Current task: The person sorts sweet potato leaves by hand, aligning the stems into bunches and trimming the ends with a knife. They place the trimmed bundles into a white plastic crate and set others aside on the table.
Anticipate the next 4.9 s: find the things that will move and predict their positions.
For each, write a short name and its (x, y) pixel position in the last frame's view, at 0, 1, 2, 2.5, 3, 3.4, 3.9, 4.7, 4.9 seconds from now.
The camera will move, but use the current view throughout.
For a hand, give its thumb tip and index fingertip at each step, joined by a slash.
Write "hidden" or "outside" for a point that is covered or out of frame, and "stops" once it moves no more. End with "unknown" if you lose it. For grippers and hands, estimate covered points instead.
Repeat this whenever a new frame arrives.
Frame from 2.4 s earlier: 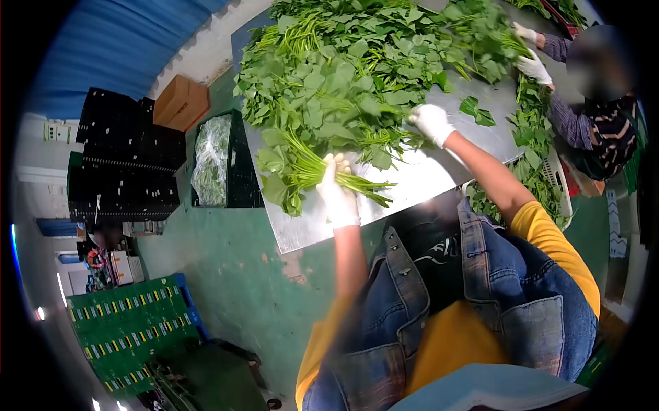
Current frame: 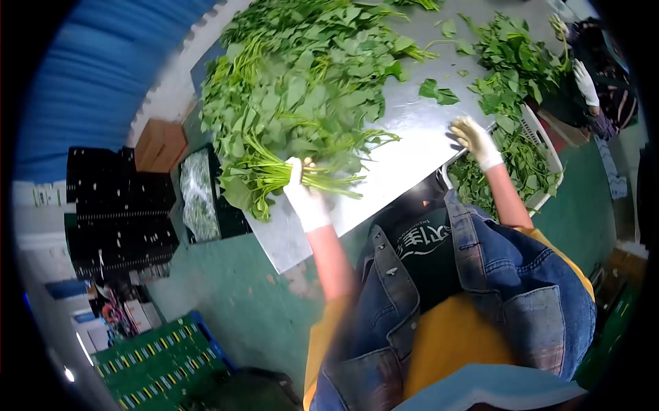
large bunch of sweet potato leaves: (276, 175) (273, 173) (259, 204) (278, 163) (320, 110) (344, 110) (371, 99) (265, 165) (259, 179)
long-stemmed sweet potato shoot: hidden hidden (329, 82) (385, 18) (373, 48) (376, 77) hidden hidden hidden
left hand: (298, 162)/(295, 158) (293, 162)/(292, 156) (279, 190)/(276, 187) (299, 155)/(297, 151) (365, 117)/(356, 106) (384, 114)/(380, 105) (406, 116)/(397, 101) (271, 150)/(273, 142) (271, 167)/(272, 160)
right hand: (471, 120)/(459, 121) (445, 119)/(439, 114) (347, 91)/(352, 89) (397, 88)/(399, 86) (411, 124)/(416, 120) (428, 141)/(430, 137) (410, 125)/(403, 104) (439, 144)/(437, 127) (363, 137)/(361, 131)

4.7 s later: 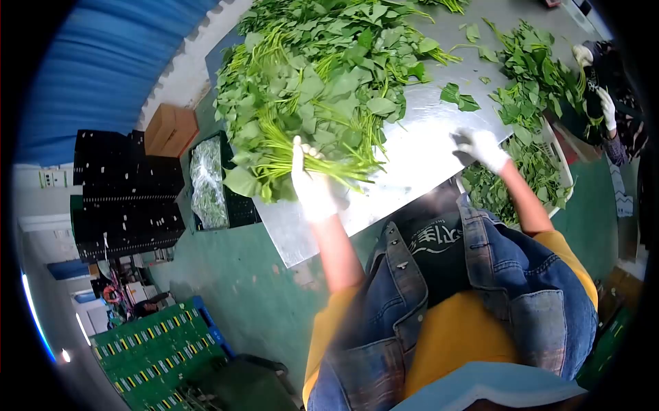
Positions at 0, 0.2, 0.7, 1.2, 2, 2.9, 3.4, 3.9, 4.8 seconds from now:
large bunch of sweet potato leaves: (286, 162) (279, 176) (271, 199) (284, 173) (364, 117) (388, 99) (340, 68) (413, 73) (389, 97)
branching sweet potato vine: hidden hidden (352, 93) (435, 27) (423, 97) hidden hidden hidden hidden
left hand: (294, 147)/(296, 139) (293, 165)/(294, 157) (285, 190)/(287, 180) (304, 164)/(301, 157) (404, 122)/(400, 117) (409, 118)/(408, 109) (370, 90)/(370, 84) (434, 116)/(427, 104) (425, 114)/(419, 110)
right hand: (460, 152)/(459, 135) (385, 139)/(383, 132) (347, 117)/(353, 115) (410, 42)/(397, 38) (417, 120)/(408, 122) (448, 97)/(436, 102) (521, 198)/(516, 177) (444, 129)/(444, 132) (438, 125)/(437, 111)

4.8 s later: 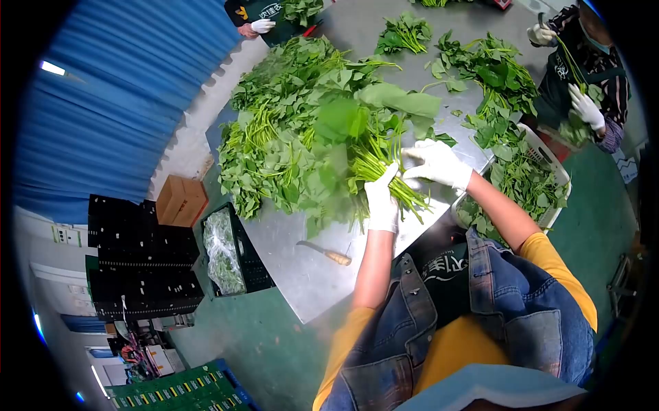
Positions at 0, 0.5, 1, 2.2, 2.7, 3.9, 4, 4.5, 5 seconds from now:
large bunch of sweet potato leaves: (362, 159) (370, 160) (323, 184) (251, 267) (259, 285) (304, 212) (314, 192) (338, 175) (300, 197)
stalk with broad leaves: (407, 103) (450, 127) (447, 177) hidden hidden hidden hidden hidden hidden
leafy sweet potato shoot: hidden hidden hidden (341, 197) (336, 200) (339, 146) (337, 151) (355, 146) hidden
left hand: (396, 167)/(391, 164) (401, 161)/(391, 158) (355, 183)/(351, 181) (253, 255)/(259, 252) (259, 274)/(259, 266) (324, 201)/(319, 198) (349, 187)/(342, 184) (369, 175)/(364, 171) (324, 191)/(322, 188)
right hand: (407, 175)/(406, 161) (416, 151)/(409, 154) (458, 197)/(453, 194) (452, 196)/(441, 186) (354, 224)/(368, 215) (386, 170)/(393, 166) (385, 180)/(396, 175) (369, 171)/(368, 180) (457, 198)/(455, 191)

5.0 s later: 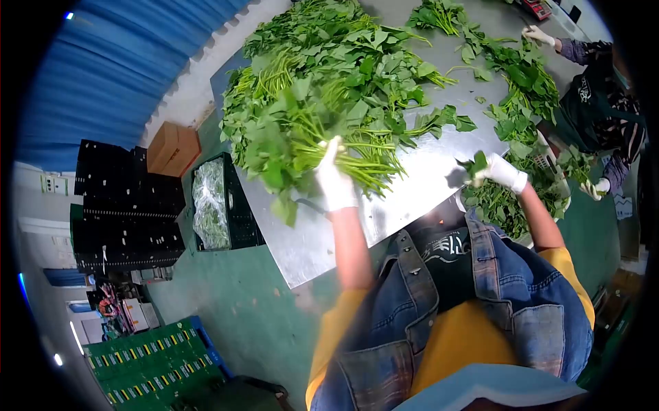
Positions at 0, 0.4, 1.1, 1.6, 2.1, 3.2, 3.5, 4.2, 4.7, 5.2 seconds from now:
large bunch of sweet potato leaves: (314, 149) (294, 175) (322, 147) (394, 116) (401, 115) (380, 121) (383, 122) (279, 202) (281, 218) (294, 201)
leafy sweet potato sprig: (432, 122) (432, 122) (446, 66) (434, 71) hidden hidden hidden hidden hidden hidden
leafy sweet potato shoot: hidden hidden hidden hidden hidden hidden hidden (373, 147) (361, 146) (356, 136)
left hand: (342, 147)/(340, 143) (318, 173)/(317, 164) (346, 144)/(339, 137) (441, 134)/(437, 130) (435, 132)/(430, 126) (413, 127)/(406, 122) (418, 139)/(410, 130) (301, 191)/(293, 189) (302, 207)/(293, 204) (320, 189)/(313, 186)
right hand: (475, 181)/(473, 174) (426, 151)/(425, 149) (434, 83)/(432, 89) (436, 90)/(442, 99) (437, 124)/(436, 120) (453, 145)/(450, 149) (453, 163)/(458, 164) (373, 179)/(381, 176) (367, 168)/(382, 166) (368, 152)/(371, 153)

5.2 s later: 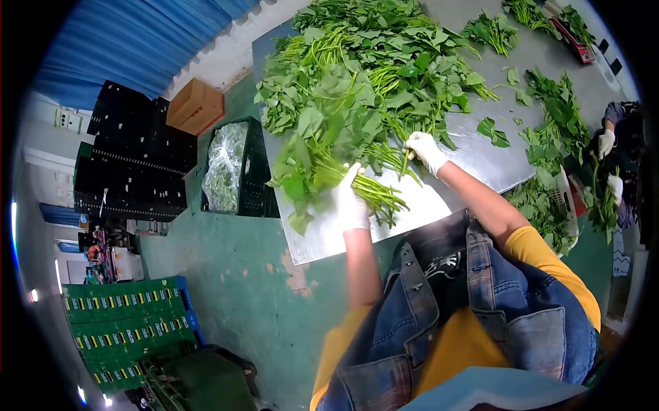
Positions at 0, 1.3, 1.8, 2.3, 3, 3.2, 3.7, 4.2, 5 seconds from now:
large bunch of sweet potato leaves: (327, 173) (392, 127) (412, 126) (310, 167) (304, 188) (340, 157) (401, 135) (355, 147) (322, 194)
leafy sweet potato shoot: (396, 125) (436, 121) hidden hidden hidden hidden hidden hidden hidden
thick-stemmed sweet potato shoot: hidden hidden hidden (422, 134) (407, 106) (433, 93) (431, 117) (558, 138) hidden
left hand: (358, 166)/(349, 162) (418, 156)/(415, 147) (440, 152)/(431, 140) (325, 159)/(319, 155) (329, 180)/(322, 175) (363, 161)/(366, 159) (429, 146)/(425, 139) (384, 153)/(377, 146) (342, 190)/(342, 187)
right hand: (405, 144)/(408, 145) (457, 151)/(449, 152) (481, 154)/(474, 150) (492, 178)/(482, 177) (429, 137)/(423, 143) (448, 142)/(440, 151) (451, 173)/(444, 172) (534, 177)/(527, 171) (425, 132)/(423, 129)

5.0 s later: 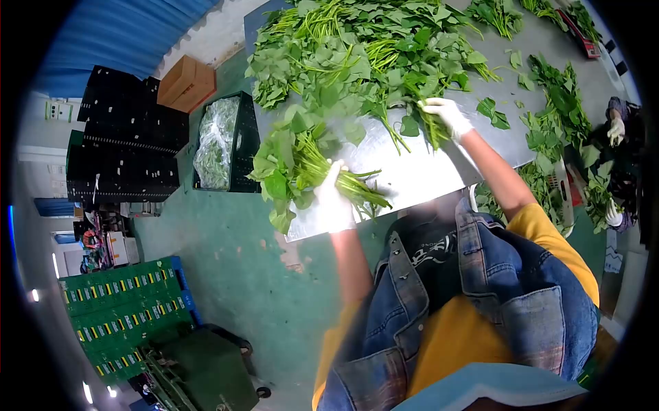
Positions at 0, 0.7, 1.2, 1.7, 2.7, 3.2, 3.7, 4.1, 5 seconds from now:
large bunch of sweet potato leaves: (314, 170) (321, 163) (319, 154) (306, 157) (313, 158) (339, 145) (355, 124) (367, 120) (439, 105)
handful of loose leafy stems: (427, 113) (463, 120) (543, 172) hidden hidden hidden hidden hidden hidden
leafy sweet potato shoot: hidden hidden hidden hidden hidden (467, 107) (500, 39) (470, 86) (461, 97)
left hand: (335, 165)/(335, 162) (343, 162)/(341, 157) (342, 153)/(342, 150) (339, 167)/(333, 158) (335, 160)/(334, 153) (364, 148)/(360, 142) (380, 130)/(376, 125) (392, 128)/(391, 125) (463, 120)/(463, 114)
right hand: (423, 108)/(421, 105) (396, 144)/(389, 123) (544, 204)/(552, 201) (409, 75)/(396, 50) (481, 118)/(477, 81) (492, 120)/(494, 112) (512, 90)/(505, 86) (500, 121)/(498, 116) (483, 150)/(477, 153)

